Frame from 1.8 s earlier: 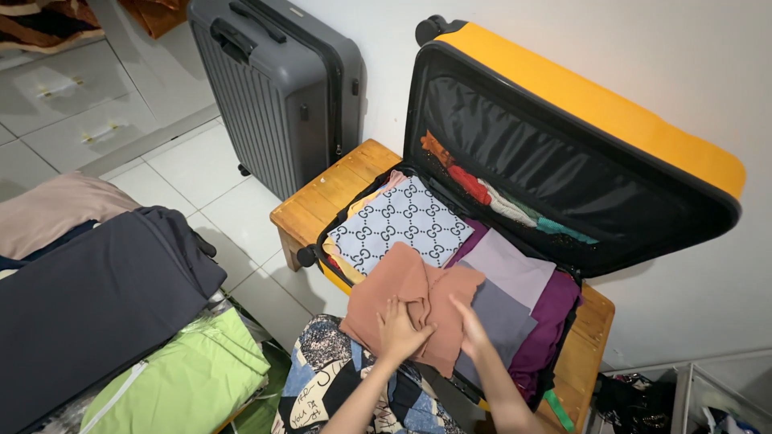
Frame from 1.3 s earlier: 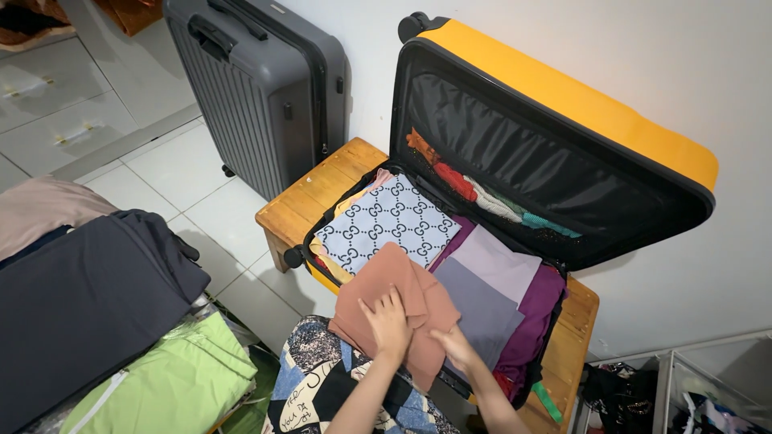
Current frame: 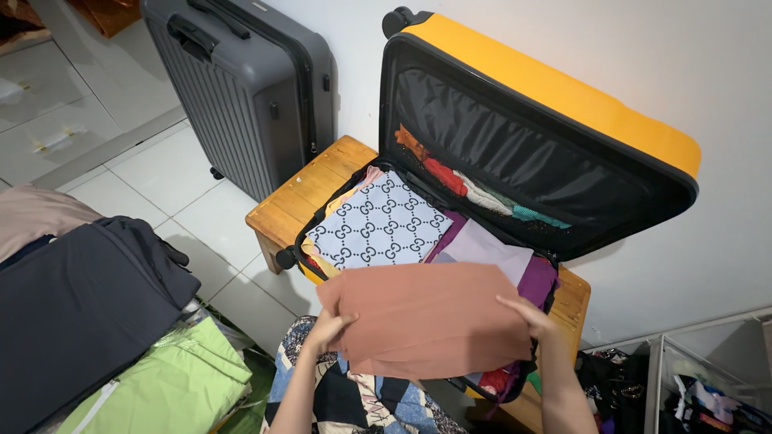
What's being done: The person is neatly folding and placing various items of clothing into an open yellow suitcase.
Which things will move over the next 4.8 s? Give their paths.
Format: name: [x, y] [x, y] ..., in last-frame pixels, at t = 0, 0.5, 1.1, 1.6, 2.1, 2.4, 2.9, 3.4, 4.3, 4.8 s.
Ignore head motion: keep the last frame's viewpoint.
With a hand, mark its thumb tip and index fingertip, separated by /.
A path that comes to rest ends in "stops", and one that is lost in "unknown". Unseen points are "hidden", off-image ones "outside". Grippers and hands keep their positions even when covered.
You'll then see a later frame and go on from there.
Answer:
terracotta pink cloth: [425, 319] [454, 307] [450, 294] [449, 294] [437, 294] [442, 297] [448, 298] [462, 293] [469, 283] [469, 283]
left hand: [356, 312]/[352, 290] [377, 309]/[373, 277] [418, 340]/[404, 334] [400, 311]/[390, 300] [378, 310]/[364, 301] [394, 315]/[381, 306] [409, 333]/[404, 328] [399, 306]/[395, 299] [429, 300]/[413, 282] [408, 302]/[424, 288]
right hand: [498, 296]/[491, 298] [527, 282]/[521, 273] [493, 240]/[493, 224] [493, 240]/[495, 230] [505, 254]/[525, 242] [498, 256]/[519, 261] [517, 258]/[528, 255] [444, 330]/[465, 288] [464, 331]/[460, 323] [449, 350]/[455, 317]

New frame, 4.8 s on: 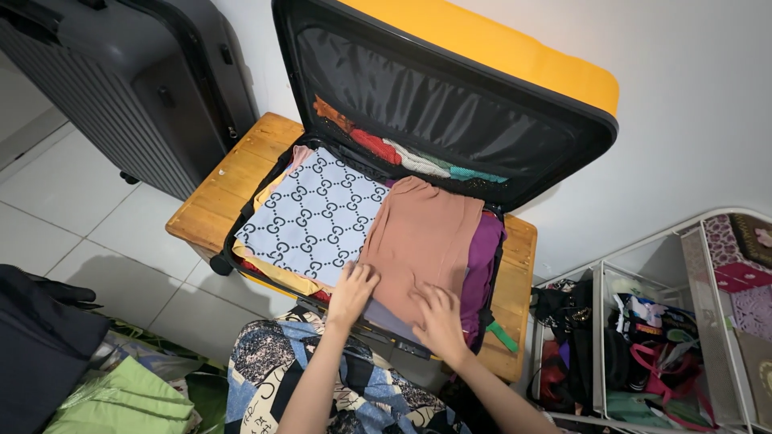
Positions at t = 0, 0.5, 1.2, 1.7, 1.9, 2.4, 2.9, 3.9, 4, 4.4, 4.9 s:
terracotta pink cloth: [420, 253] [413, 266] [413, 267] [413, 268] [409, 266] [408, 273] [406, 274] [419, 251] stops
left hand: [364, 287]/[377, 268] [346, 295]/[339, 268] [374, 311]/[353, 294] [351, 276]/[361, 283] [337, 277]/[347, 286] [346, 306]/[323, 302] [353, 303]/[342, 288] [368, 275]/[349, 267] [363, 271]/[346, 262] [356, 284]/[355, 266] [362, 300]/[367, 287]
right hand: [412, 326]/[411, 293] [424, 344]/[397, 326] [432, 355]/[407, 324] [401, 340]/[399, 306] [416, 330]/[409, 314] [414, 297]/[422, 291] [441, 211]/[449, 196] [362, 355]/[377, 291] [366, 330]/[391, 280] [401, 303]/[402, 298] [392, 302]/[390, 294]

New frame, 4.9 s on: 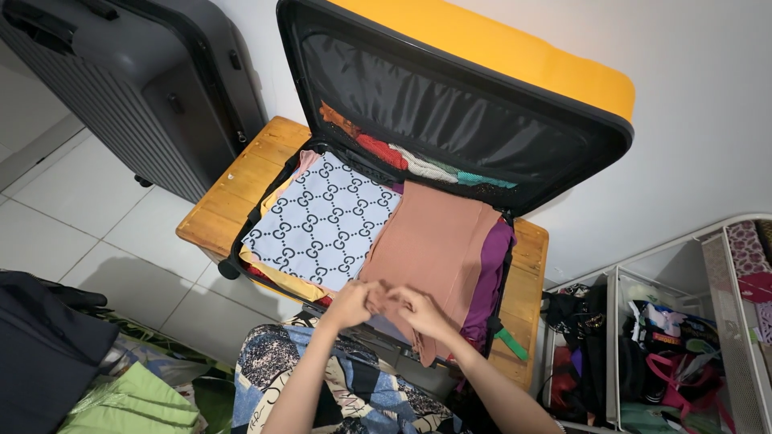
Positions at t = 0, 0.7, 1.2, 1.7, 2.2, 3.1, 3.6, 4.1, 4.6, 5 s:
terracotta pink cloth: [429, 259] [424, 258] [422, 260] [421, 263] [420, 267] [416, 269] [417, 269] [427, 273] stops
left hand: [370, 308]/[375, 294] [359, 315]/[351, 306] [369, 308]/[352, 305] [367, 321]/[357, 319] [395, 331]/[389, 332] [439, 345]/[422, 357] [412, 328]/[396, 316] [405, 345]/[372, 288] [382, 323]/[369, 291] [268, 321]/[267, 306]
right hand: [400, 309]/[398, 301] [429, 342]/[413, 332] [414, 346]/[418, 335] [404, 352]/[412, 350] [433, 273]/[437, 270] [473, 215]/[484, 212] [443, 212]/[456, 199] [420, 242]/[433, 221] [414, 263]/[424, 238] [411, 259]/[422, 235]

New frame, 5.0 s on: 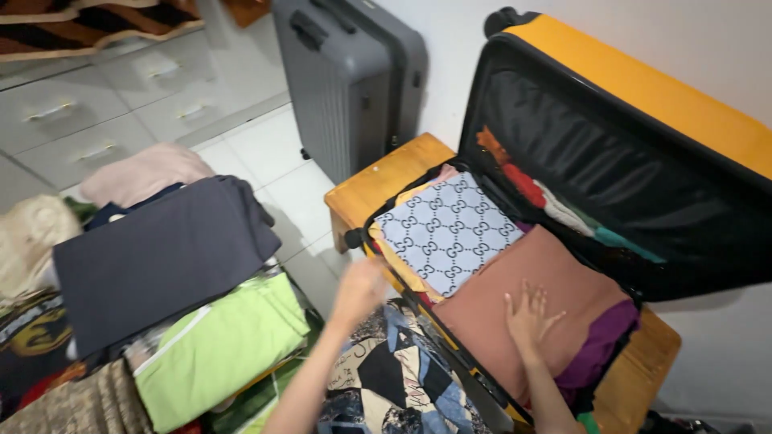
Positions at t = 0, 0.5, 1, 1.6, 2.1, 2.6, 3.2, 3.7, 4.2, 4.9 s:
dark gray folded garment: [163, 259] [163, 259] [176, 254] [185, 255] [196, 249] [196, 249] [189, 250] [205, 220] [246, 191] [397, 222]
left hand: [382, 279]/[387, 267] [150, 278]/[103, 279] [104, 294]/[55, 320] [112, 293]/[82, 310] [139, 277]/[140, 273] [130, 280]/[63, 297] [95, 270]/[102, 263] [114, 203]/[119, 199] [183, 151]/[185, 146] [342, 205]/[342, 200]
right hand: [506, 295]/[525, 278] [486, 294]/[504, 274] [480, 297]/[495, 277] [480, 298]/[497, 278] [480, 293]/[504, 273] [439, 282]/[453, 258] [342, 309]/[339, 287] [224, 348]/[213, 315] [209, 276]/[205, 242] [385, 225]/[389, 207]

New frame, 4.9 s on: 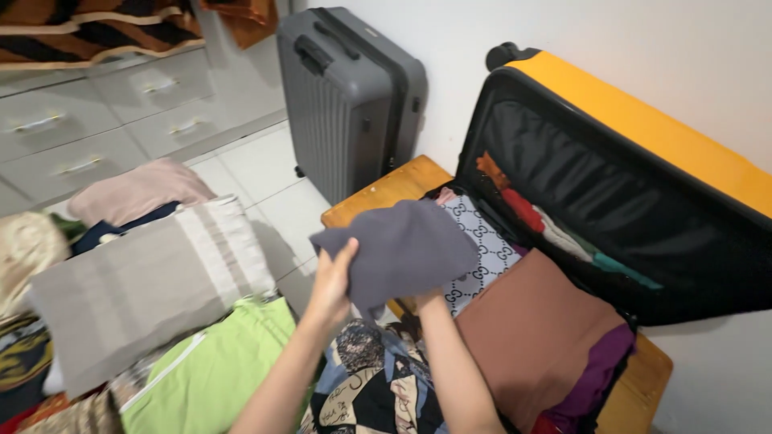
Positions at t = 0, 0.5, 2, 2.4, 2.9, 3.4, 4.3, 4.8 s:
dark gray folded garment: [401, 251] [457, 254] [465, 267] [454, 270] [452, 270] [456, 266] [453, 266] [453, 271]
left hand: [351, 241]/[350, 234] [426, 278]/[419, 274] [426, 272]/[414, 254] [406, 254]/[398, 251] [385, 260]/[381, 263] [423, 265]/[409, 243] [447, 318]/[436, 260] [446, 316]/[434, 259]
right hand: [390, 256]/[393, 238] [465, 262]/[472, 244] [506, 265]/[482, 261] [505, 270]/[484, 262] [494, 262]/[500, 260] [485, 240]/[502, 226] [435, 221]/[439, 209] [434, 219]/[438, 216]

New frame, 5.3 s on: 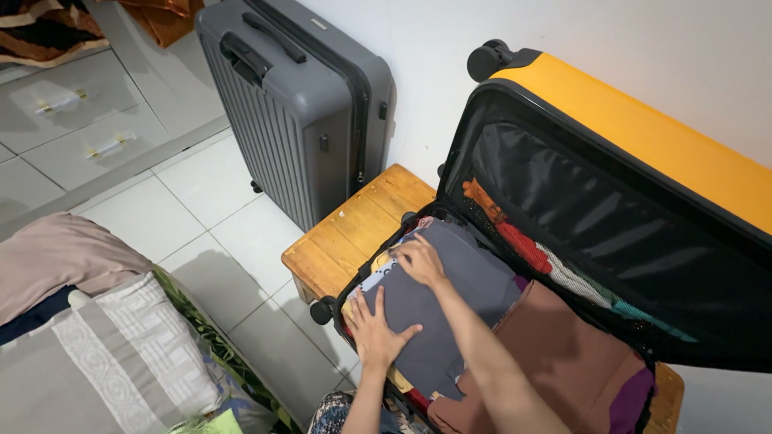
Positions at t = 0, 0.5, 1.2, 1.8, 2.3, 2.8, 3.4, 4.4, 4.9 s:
light gray cloth with white stripes: [96, 365] [96, 365] [96, 365] [96, 365] [96, 365] [120, 368] [101, 383] [349, 325] [449, 307]
left hand: [422, 329]/[378, 287] [412, 321]/[371, 277] [401, 317]/[369, 289] [293, 348]/[267, 321] [113, 382]/[60, 368] [114, 382]/[65, 366] [38, 417]/[37, 389] [188, 416]/[248, 357] [398, 349]/[407, 331]
right hand: [400, 250]/[396, 248] [392, 248]/[394, 253] [416, 380]/[421, 334] [420, 361]/[426, 326] [306, 366]/[309, 330] [203, 345]/[223, 327] [137, 366]/[148, 344] [413, 293]/[387, 286] [505, 269]/[488, 263]

